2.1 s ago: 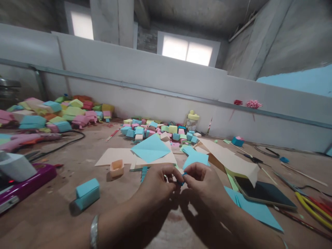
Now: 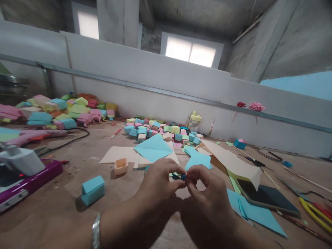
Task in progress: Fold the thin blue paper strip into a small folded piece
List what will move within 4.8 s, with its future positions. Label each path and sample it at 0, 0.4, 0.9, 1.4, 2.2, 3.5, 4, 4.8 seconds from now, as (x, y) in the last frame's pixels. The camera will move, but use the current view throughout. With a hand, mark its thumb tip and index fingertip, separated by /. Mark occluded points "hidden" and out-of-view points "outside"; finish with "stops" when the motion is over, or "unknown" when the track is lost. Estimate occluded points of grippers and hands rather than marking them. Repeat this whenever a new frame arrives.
left hand: (184, 182)/(187, 175) (181, 183)/(184, 186) (183, 172)/(184, 171) (181, 175)/(179, 171) (183, 178)/(185, 174) (182, 186)/(182, 174) (190, 192)/(188, 185) (193, 187)/(187, 186)
right hand: (191, 181)/(188, 180) (187, 185)/(188, 186) (191, 173)/(187, 169) (187, 182)/(187, 183) (184, 186)/(187, 182) (188, 182)/(189, 179) (192, 178)/(193, 176) (194, 180)/(189, 183)

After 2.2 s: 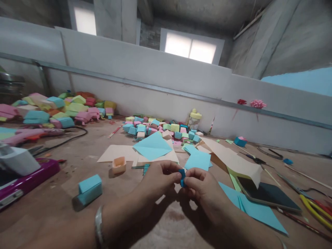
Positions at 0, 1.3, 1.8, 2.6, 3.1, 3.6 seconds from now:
left hand: (182, 176)/(184, 173) (181, 184)/(182, 172) (190, 191)/(187, 184) (193, 185)/(186, 185) (185, 180)/(184, 182) (184, 175)/(182, 180)
right hand: (184, 184)/(187, 180) (187, 180)/(188, 177) (192, 177)/(192, 174) (193, 179)/(188, 181) (191, 176)/(184, 177) (191, 174)/(188, 177)

